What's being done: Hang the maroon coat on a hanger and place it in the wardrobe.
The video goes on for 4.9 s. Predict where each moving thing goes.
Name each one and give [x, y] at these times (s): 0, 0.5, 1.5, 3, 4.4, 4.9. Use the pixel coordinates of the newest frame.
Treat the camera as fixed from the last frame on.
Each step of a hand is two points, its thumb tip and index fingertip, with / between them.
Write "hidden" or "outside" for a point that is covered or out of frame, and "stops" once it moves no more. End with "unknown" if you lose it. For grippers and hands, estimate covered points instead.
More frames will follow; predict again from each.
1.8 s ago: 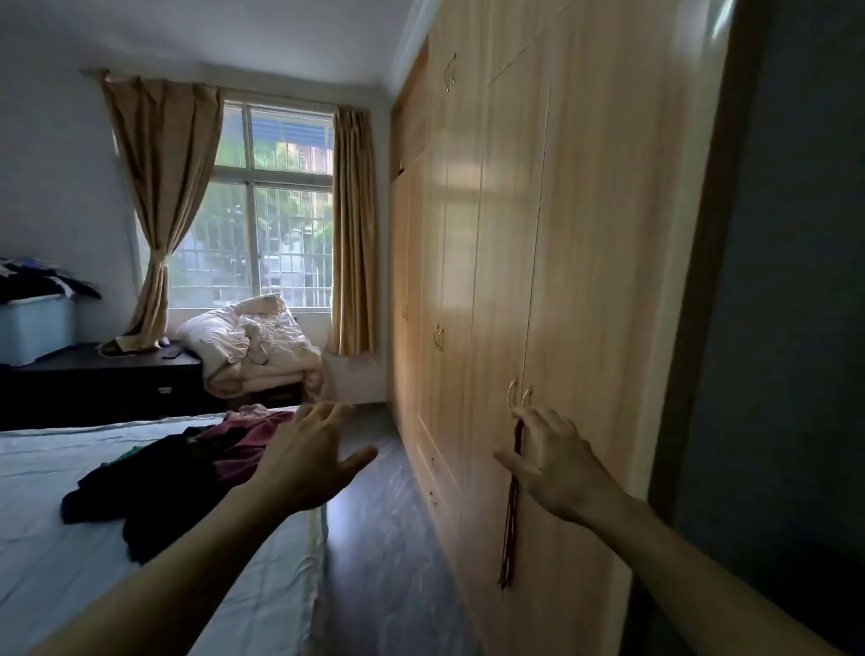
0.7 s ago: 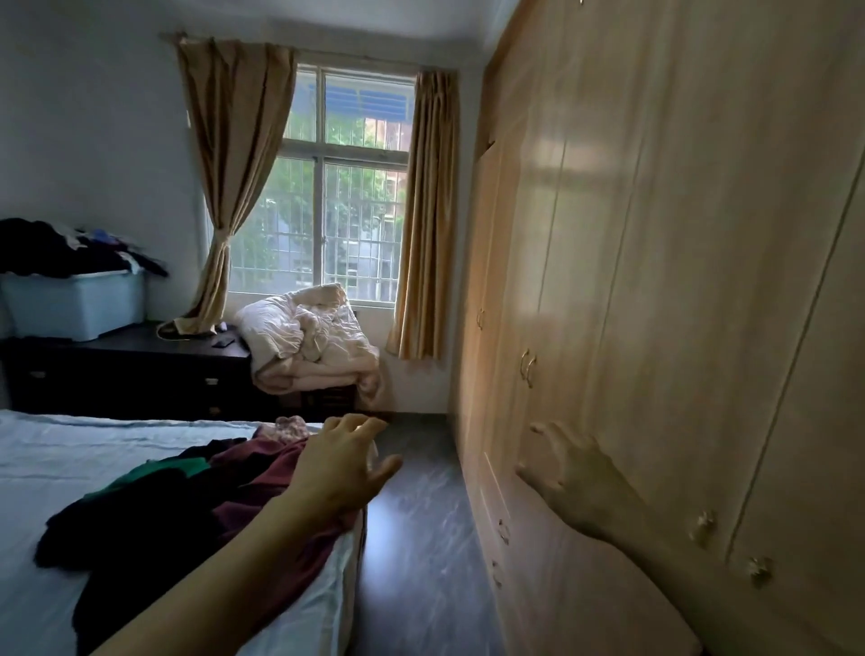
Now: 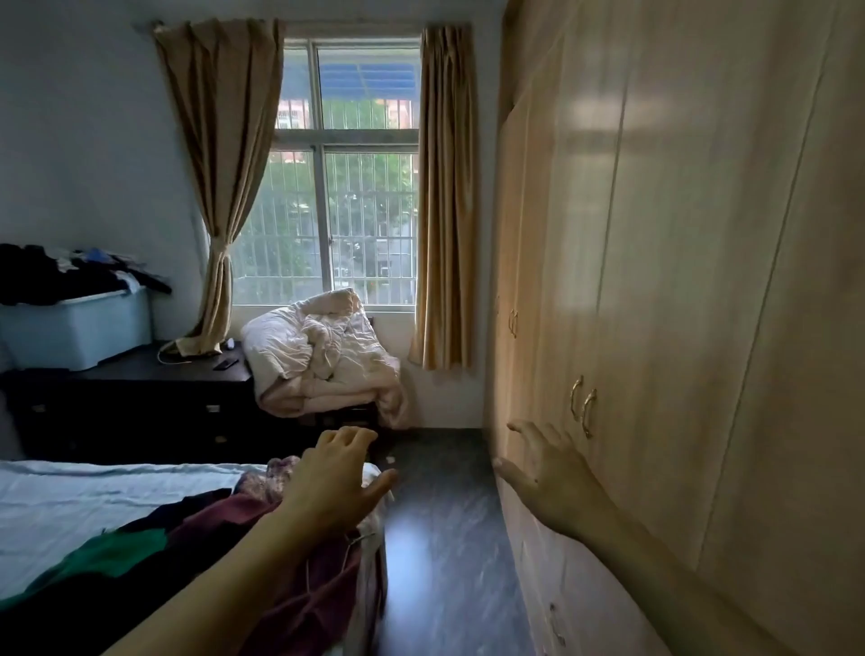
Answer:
left hand: [398, 472]/[376, 431] [410, 392]/[396, 370] [412, 326]/[399, 322] [323, 319]/[306, 320] [229, 367]/[216, 375] [207, 373]/[195, 380]
right hand: [494, 455]/[508, 419] [474, 383]/[483, 364] [437, 323]/[439, 312] [330, 312]/[320, 310] [218, 355]/[197, 357] [184, 366]/[163, 369]

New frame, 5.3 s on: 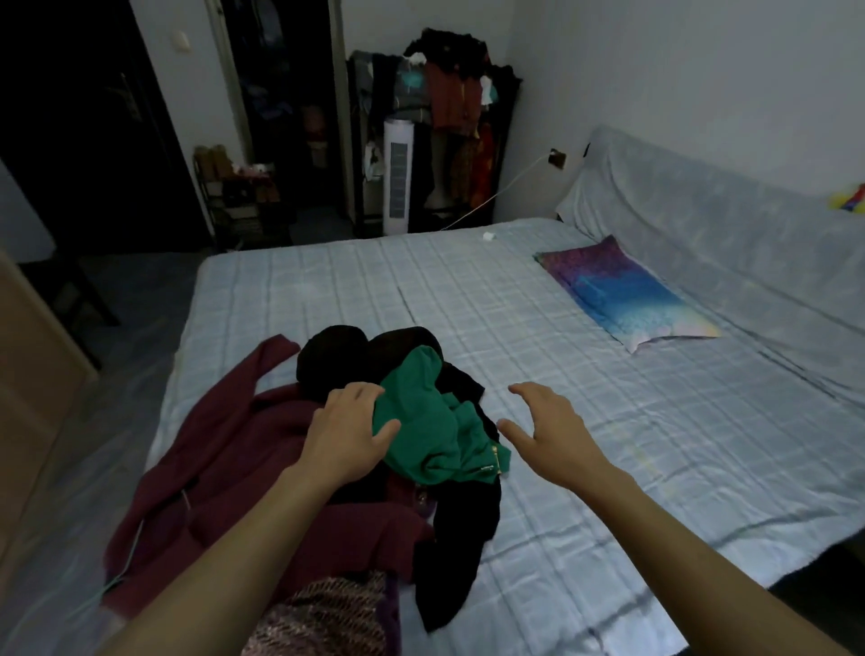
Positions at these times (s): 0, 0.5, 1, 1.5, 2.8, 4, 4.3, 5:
maroon coat: [243, 480] [243, 480] [243, 480] [243, 480] [201, 486] [210, 423] [267, 387] hidden
teal hanger: [132, 555] [132, 555] [132, 555] [132, 555] [103, 555] [124, 314] [88, 142] hidden
left hand: [399, 418]/[380, 385] [274, 441]/[247, 423] [157, 490]/[133, 491] [107, 555]/[87, 560] [120, 597]/[86, 575] [100, 396]/[92, 339] [11, 253]/outside unknown
right hand: [500, 419]/[511, 385] [363, 406]/[367, 375] [222, 438]/[218, 409] [148, 485]/[141, 465] [166, 494]/[137, 504] [251, 303]/[239, 296] [277, 202]/[268, 180] unknown

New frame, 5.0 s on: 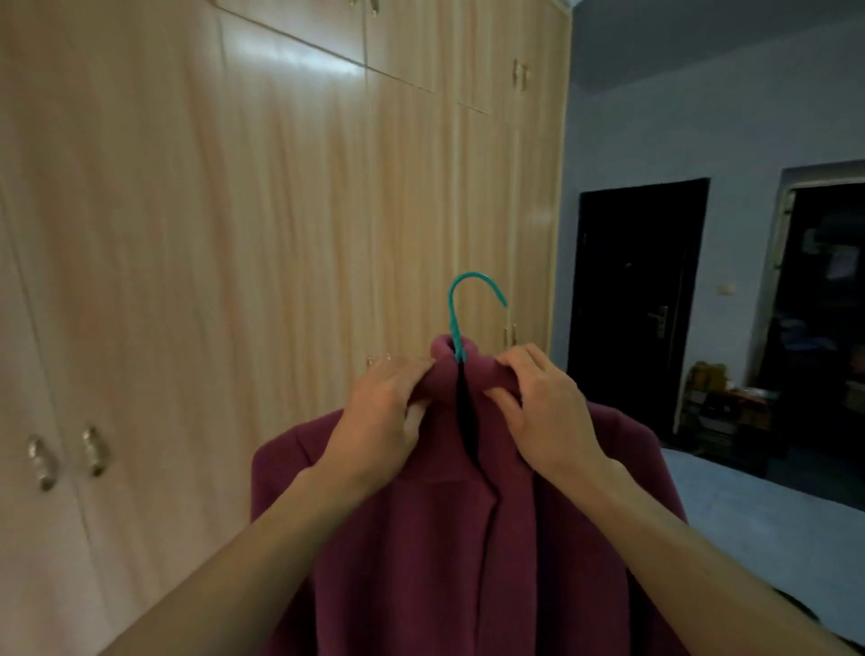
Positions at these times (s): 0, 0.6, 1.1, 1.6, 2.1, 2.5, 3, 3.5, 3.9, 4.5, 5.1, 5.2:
maroon coat: [453, 534] [171, 618] [143, 614] [148, 554] [169, 545] [228, 549] [141, 539] outside outside outside outside outside
teal hanger: [457, 331] [145, 398] [129, 417] [142, 399] [177, 378] [180, 387] [76, 381] outside outside outside outside outside
wooden wardrobe door: [155, 338] [155, 338] [155, 338] [155, 338] [155, 338] [155, 338] [155, 338] [155, 338] [155, 338] [155, 338] [175, 346] [178, 348]
left hand: [424, 405]/[435, 370] [192, 473]/[208, 427] [161, 504]/[173, 451] [85, 410]/[112, 406] [191, 439]/[202, 425] [146, 471]/[144, 468] [20, 466]/[24, 458] outside outside outside outside outside
right hand: [486, 385]/[494, 369] [266, 443]/[263, 407] [168, 510]/[186, 441] [177, 468]/[181, 438] [202, 462]/[199, 435] [234, 455]/[220, 442] [193, 443]/[202, 425] [50, 428]/[28, 421] outside/[25, 433] [19, 426]/[28, 441] [67, 456]/[77, 443] [61, 459]/[73, 443]

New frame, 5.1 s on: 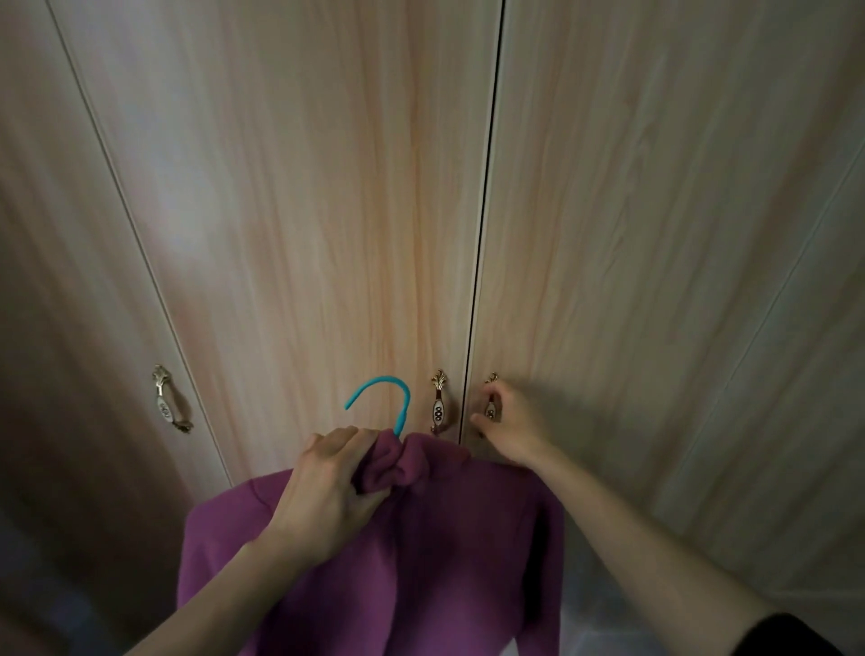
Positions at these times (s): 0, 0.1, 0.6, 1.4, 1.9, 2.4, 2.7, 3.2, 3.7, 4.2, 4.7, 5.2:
maroon coat: [399, 561] [387, 555] [350, 578] outside outside outside outside outside [480, 610] [519, 509] [573, 497] outside
teal hanger: [403, 406] [398, 409] [390, 409] [702, 569] outside outside outside [749, 457] [576, 368] [596, 323] [592, 311] [600, 405]
wooden wardrobe door: [635, 284] [638, 288] [680, 304] outside outside outside outside stops
wooden wardrobe door: [311, 257] [311, 257] [311, 257] [311, 257] [311, 257] [311, 257] [311, 257] [311, 257] [311, 257] [298, 177] [310, 193] [265, 200]
left hand: [393, 478]/[385, 460] [388, 480]/[383, 459] [371, 482]/[371, 450] outside/[623, 603] outside outside outside [725, 619]/[683, 525] [488, 445]/[497, 402] [495, 320]/[493, 298] [480, 320]/[484, 293] [464, 410]/[471, 379]
right hand: [472, 416]/[480, 396] [463, 414]/[473, 391] [454, 432]/[484, 407] outside/[825, 654] outside outside outside [767, 630]/[789, 620] [579, 451]/[602, 465] [603, 390]/[617, 387] [612, 366]/[623, 364] [624, 506]/[648, 484]

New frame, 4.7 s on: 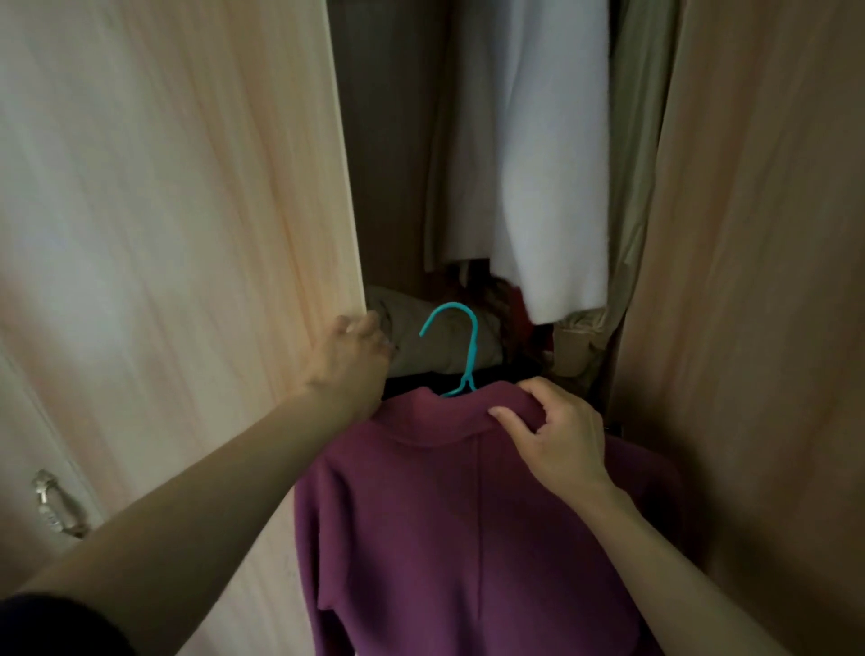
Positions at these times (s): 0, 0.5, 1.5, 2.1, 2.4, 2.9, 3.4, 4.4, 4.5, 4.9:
maroon coat: [473, 541] outside outside outside outside outside outside [259, 185] [250, 157] [274, 98]
teal hanger: [472, 352] [453, 457] outside outside outside hidden [35, 408] outside outside outside
wooden wardrobe door: [189, 271] outside hidden outside outside outside outside outside outside hidden
left hand: [378, 372]/[382, 345] [331, 478]/[346, 442] outside outside outside unknown
right hand: [494, 403]/[509, 397] [485, 551]/[510, 522] outside outside outside unknown

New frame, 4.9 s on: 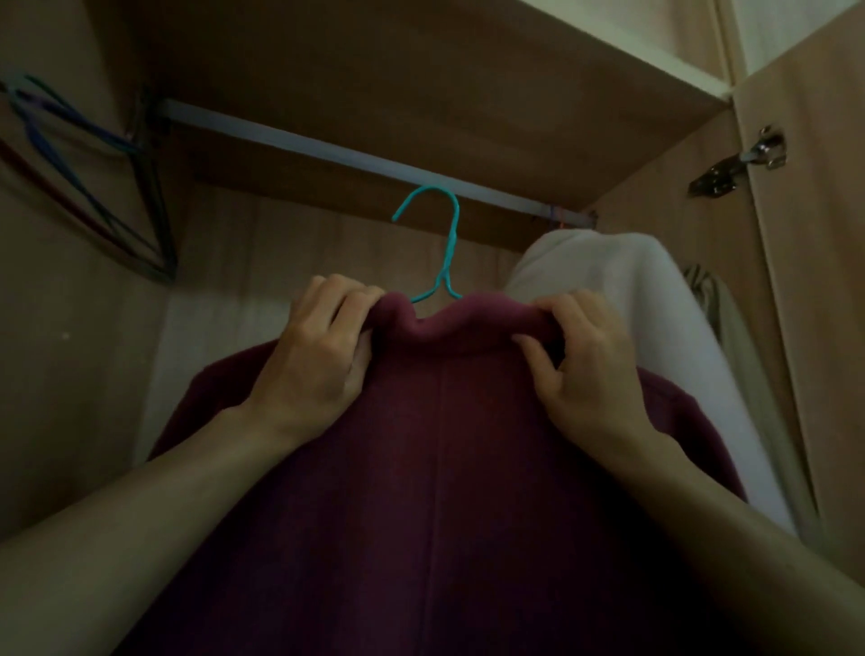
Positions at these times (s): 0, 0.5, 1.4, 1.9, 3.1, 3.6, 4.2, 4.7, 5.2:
maroon coat: [432, 487] [474, 373] [506, 315] [532, 375] [546, 447] stops
teal hanger: [449, 254] [478, 195] [504, 191] [529, 228] [535, 238] [535, 238] [535, 238] [535, 238] hidden
left hand: [366, 324]/[377, 298] [423, 247]/[425, 227] [465, 230]/[468, 216] [512, 281]/[497, 257] [565, 349]/[526, 318] [561, 425]/[543, 389] [536, 477]/[526, 440] [518, 482]/[510, 443] [857, 628]/[792, 514]
right hand: [520, 333]/[530, 317] [536, 256]/[535, 233] [542, 221]/[540, 213] [566, 270]/[567, 237] [577, 356]/[581, 298] [590, 467]/[600, 404] [603, 548]/[609, 467] [574, 519]/[590, 458] outside

